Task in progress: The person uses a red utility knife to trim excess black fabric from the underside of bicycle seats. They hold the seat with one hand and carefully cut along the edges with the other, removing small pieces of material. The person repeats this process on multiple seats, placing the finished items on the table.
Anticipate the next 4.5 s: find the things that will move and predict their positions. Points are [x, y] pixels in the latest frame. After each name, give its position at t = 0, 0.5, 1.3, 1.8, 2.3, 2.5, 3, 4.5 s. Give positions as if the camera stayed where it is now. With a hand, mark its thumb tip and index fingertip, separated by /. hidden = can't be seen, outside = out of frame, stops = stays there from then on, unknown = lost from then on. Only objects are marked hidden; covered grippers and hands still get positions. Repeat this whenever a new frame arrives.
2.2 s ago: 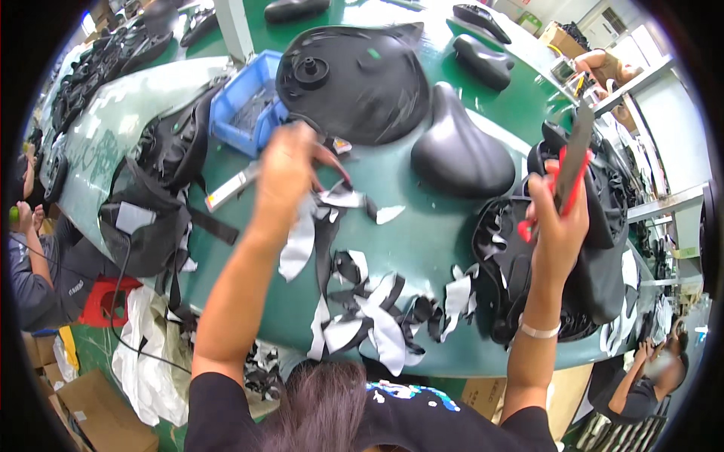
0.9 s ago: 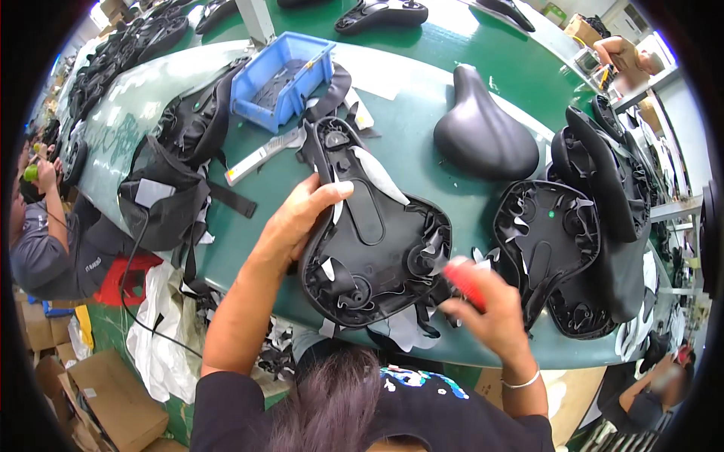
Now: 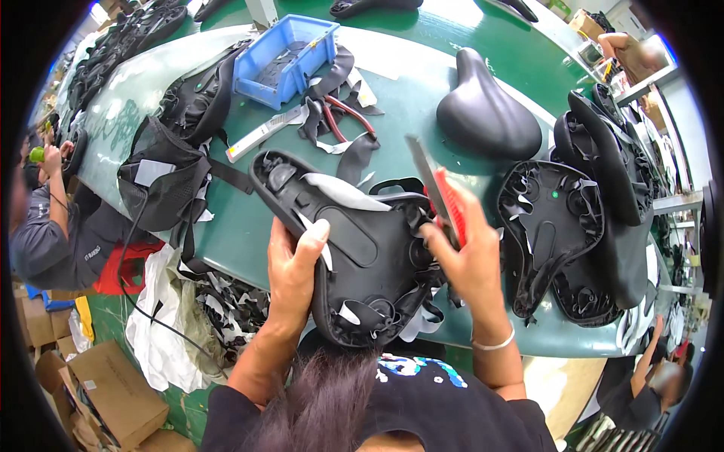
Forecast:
red utility knife: [441, 201] [487, 227] [460, 267] [456, 230] [448, 243] [455, 289] [463, 203] [466, 237]
black bicycle seat: [360, 251] [371, 255] [371, 229] [372, 256] [349, 263] [365, 268] [364, 250] [381, 25]
black bicycle seat: [486, 115] [486, 115] [486, 115] [486, 115] [486, 115] [486, 115] [486, 115] [377, 220]
left hand: [318, 224]/[306, 206] [414, 225]/[415, 219] [390, 129]/[381, 134] [236, 141]/[288, 201] [406, 162]/[403, 177] [236, 85]/[250, 81] [313, 212]/[305, 175] [401, 161]/[397, 156]
right hand: [438, 226]/[462, 182] [480, 247]/[484, 205] [470, 284]/[466, 243] [487, 250]/[463, 219] [477, 276]/[460, 235] [463, 317]/[466, 278] [435, 237]/[462, 191] [485, 264]/[470, 235]

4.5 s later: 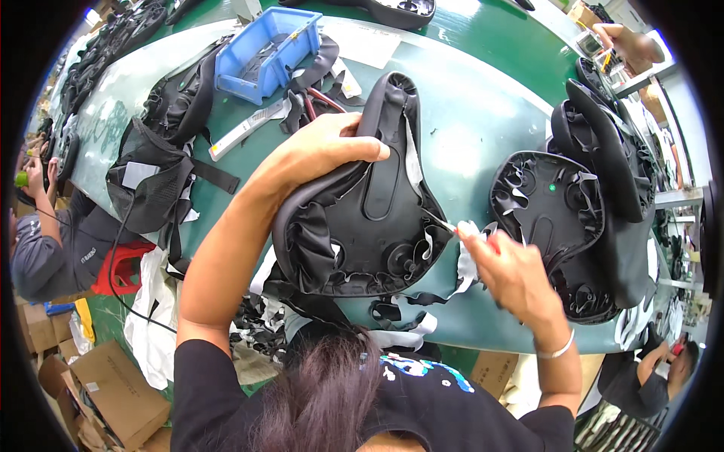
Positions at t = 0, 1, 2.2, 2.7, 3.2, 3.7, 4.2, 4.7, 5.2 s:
red utility knife: [458, 232] [454, 214] [452, 229] [477, 248] [468, 245] [443, 337] [567, 261] [523, 275] [458, 250]
black bicycle seat: [364, 215] [341, 259] [356, 220] [383, 256] [384, 265] [393, 272] [431, 43] [349, 1] hidden
black bicycle seat: [546, 209] [546, 209] [546, 209] [546, 209] [546, 209] [546, 209] [546, 209] [403, 216] [365, 246]
left hand: [385, 153]/[383, 147] [398, 216]/[385, 203] [304, 107]/[340, 125] [107, 133]/[122, 179] [413, 75]/[422, 99] [154, 64]/[155, 60] [361, 135]/[367, 145] [411, 177]/[417, 150] [366, 174]/[365, 179]
right hand: [479, 260]/[462, 230] [438, 245]/[451, 190] [477, 254]/[458, 216] [503, 271]/[483, 231] [489, 274]/[477, 233] [444, 355]/[465, 317] [554, 261]/[567, 253] [486, 290]/[498, 267] [460, 266]/[469, 236]

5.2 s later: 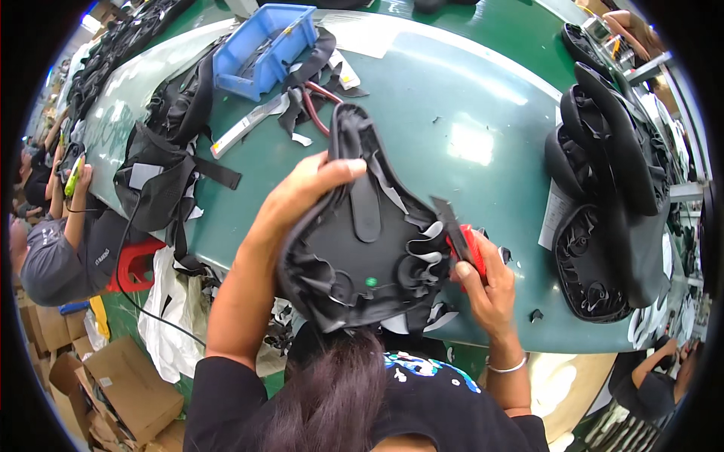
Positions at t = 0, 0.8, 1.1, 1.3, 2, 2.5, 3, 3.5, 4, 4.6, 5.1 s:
red utility knife: [462, 243] [481, 291] [518, 175] [442, 198] [454, 252] [454, 211] [479, 252] [468, 275] [473, 297] [529, 31] [560, 47]
black bicycle seat: [364, 240] [359, 248] [359, 246] [359, 254] [374, 246] [381, 210] [396, 262] [394, 257] outside stops
left hand: [361, 166]/[363, 171] [316, 188]/[321, 184] [307, 202]/[280, 181] [406, 218]/[394, 202] [360, 166]/[356, 177] [341, 101]/[371, 110] [164, 124]/[196, 177] [307, 48]/[333, 58] [290, 140]/[286, 126] [426, 206]/[446, 190] [424, 142]/[427, 149]
right hand: [463, 260]/[473, 229] [457, 306]/[477, 265] [475, 208]/[494, 168] [431, 242]/[450, 188] [458, 285]/[464, 240] [471, 239]/[459, 198] [505, 273]/[485, 235] [476, 305]/[476, 260] [466, 319]/[485, 275] [510, 31]/[518, 29] [546, 37]/[558, 37]

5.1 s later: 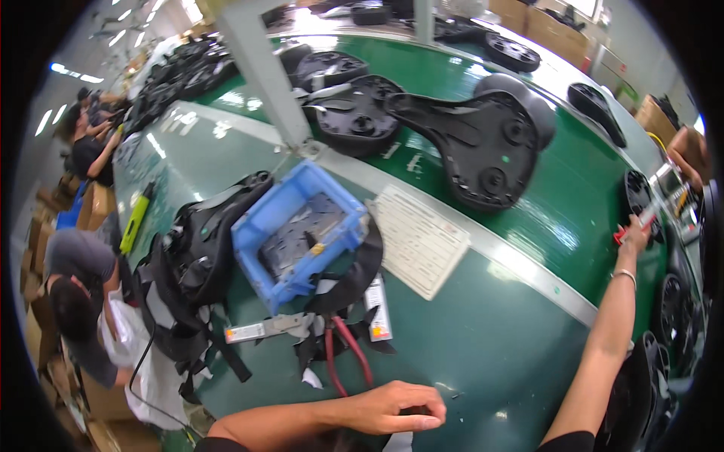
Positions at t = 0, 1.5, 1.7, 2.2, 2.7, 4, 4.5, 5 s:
red utility knife: [636, 224] outside outside outside outside outside outside outside
black bicycle seat: [639, 201] outside outside outside outside outside outside outside
left hand: [434, 423]/[437, 419] [383, 430]/[383, 409] [346, 431]/[350, 405] outside/[344, 441] outside [162, 418]/[176, 438] [348, 430]/[373, 436] [366, 449]/[367, 426]
right hand: [625, 211]/[637, 209] outside outside outside outside outside outside outside

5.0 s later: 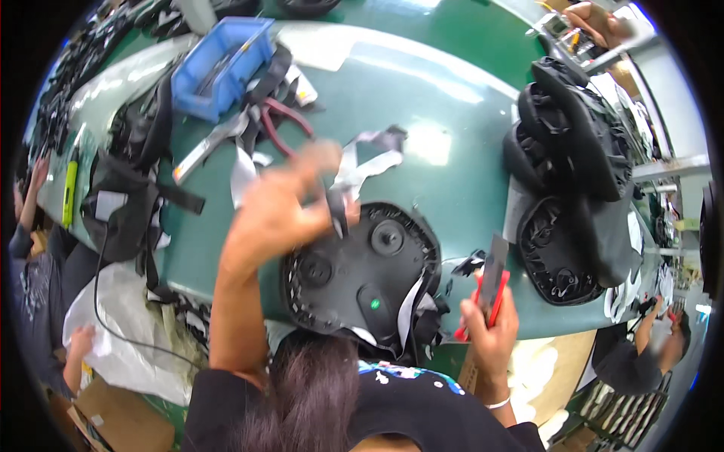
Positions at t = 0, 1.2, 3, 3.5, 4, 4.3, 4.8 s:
red utility knife: [490, 288] [446, 237] [417, 239] [430, 196] [463, 249] [465, 233] [437, 302]
black bicycle seat: [577, 127] [332, 215] [336, 258] [364, 240] [391, 273] [380, 257] [368, 236]
left hand: [329, 186]/[320, 166] [349, 133]/[354, 145] [369, 177]/[367, 170] [275, 163]/[318, 178] [147, 173]/[158, 155] [347, 283]/[330, 241] [350, 283]/[305, 221]
right hand: [464, 309]/[477, 286] [458, 257]/[456, 218] [427, 264]/[428, 220] [453, 220]/[426, 191] [487, 273]/[471, 235] [478, 251]/[463, 215] [438, 316]/[449, 278]

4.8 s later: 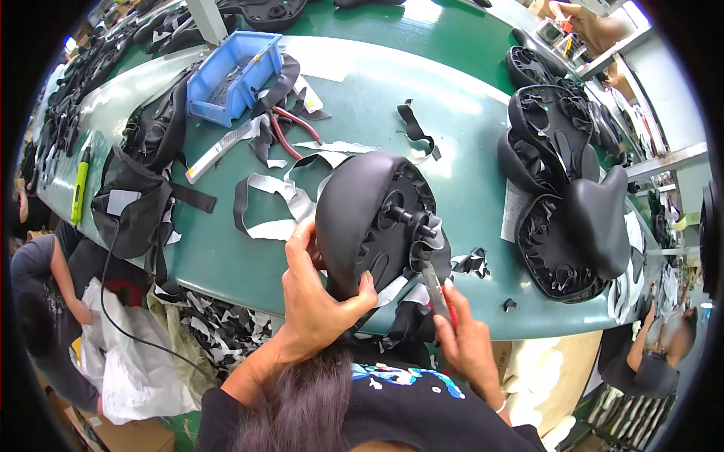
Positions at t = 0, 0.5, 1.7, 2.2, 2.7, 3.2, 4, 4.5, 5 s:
red utility knife: [440, 299] [416, 127] [516, 80] [520, 79] [459, 215] [444, 228] [427, 191] [426, 251] [420, 251]
black bicycle seat: [373, 232] [352, 210] [330, 71] outside outside outside hidden hidden hidden
black bicycle seat: [532, 68] [532, 68] [532, 68] [525, 64] [367, 185] [356, 199] [336, 255] [343, 241] [339, 217]
left hand: [356, 274]/[315, 214] [360, 255]/[346, 258] [291, 76]/[293, 90] [392, 130]/[387, 134] [354, 117]/[367, 127] [358, 135]/[362, 124] [379, 218]/[375, 188] [340, 147]/[344, 178] [334, 116]/[328, 132]
right hand: [441, 314]/[451, 276] [400, 158]/[408, 113] [491, 87]/[501, 77] [504, 72]/[522, 78] [442, 224]/[449, 200] [460, 256]/[447, 219] [417, 222]/[433, 171] [442, 282]/[434, 241] [437, 275]/[431, 234]

